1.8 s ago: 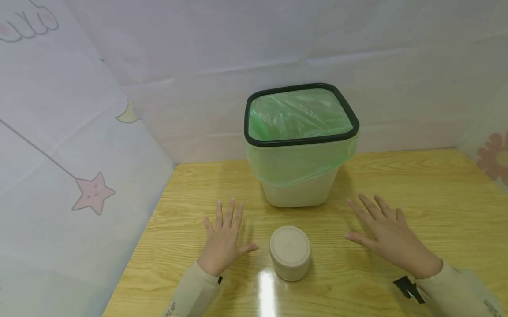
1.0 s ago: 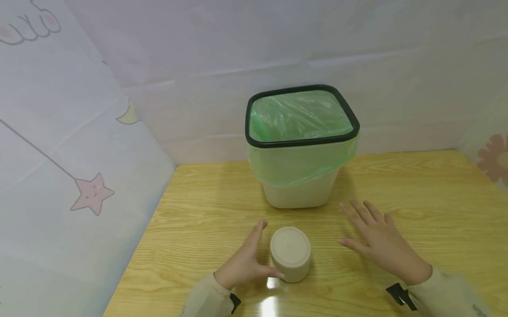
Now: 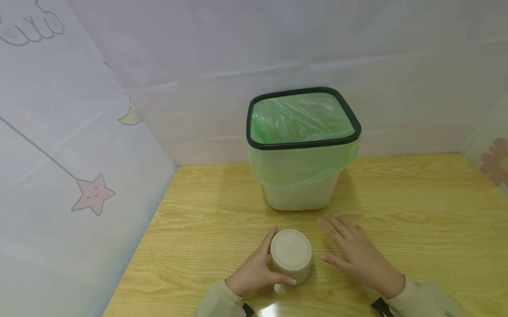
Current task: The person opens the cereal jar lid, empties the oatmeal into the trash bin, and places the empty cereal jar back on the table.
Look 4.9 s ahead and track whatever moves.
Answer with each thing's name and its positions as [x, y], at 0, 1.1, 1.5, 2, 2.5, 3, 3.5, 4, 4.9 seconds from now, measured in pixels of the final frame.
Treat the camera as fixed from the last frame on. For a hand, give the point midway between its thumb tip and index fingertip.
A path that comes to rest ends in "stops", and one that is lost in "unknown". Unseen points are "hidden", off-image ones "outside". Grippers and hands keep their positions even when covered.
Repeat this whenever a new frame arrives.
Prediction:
round beige jar lid: [291, 249] [291, 249] [290, 250] [285, 249] [281, 245] stops
clear oatmeal jar: [291, 265] [291, 265] [290, 264] [287, 262] [282, 259] stops
left hand: [289, 252] [298, 257] [296, 253] [292, 249] [286, 245] stops
right hand: [325, 240] [297, 251] [284, 250] [270, 248] [267, 242] [267, 245] [265, 248] [261, 242] [260, 246]

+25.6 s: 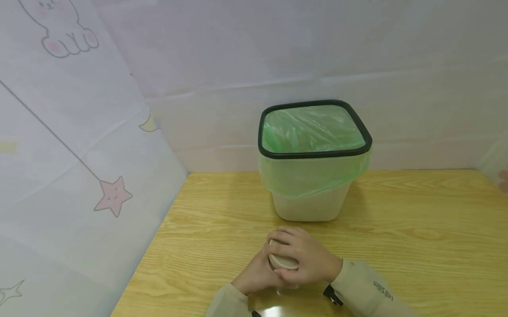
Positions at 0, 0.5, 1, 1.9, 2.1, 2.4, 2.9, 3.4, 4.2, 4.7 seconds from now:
round beige jar lid: [287, 251] [288, 249] [297, 250] [318, 249] [321, 249] [325, 249] [330, 249] [332, 249] [331, 256] [332, 259]
right hand: [273, 262] [275, 257] [282, 253] [302, 252] [305, 251] [309, 251] [314, 250] [317, 248] [316, 257] [318, 262]

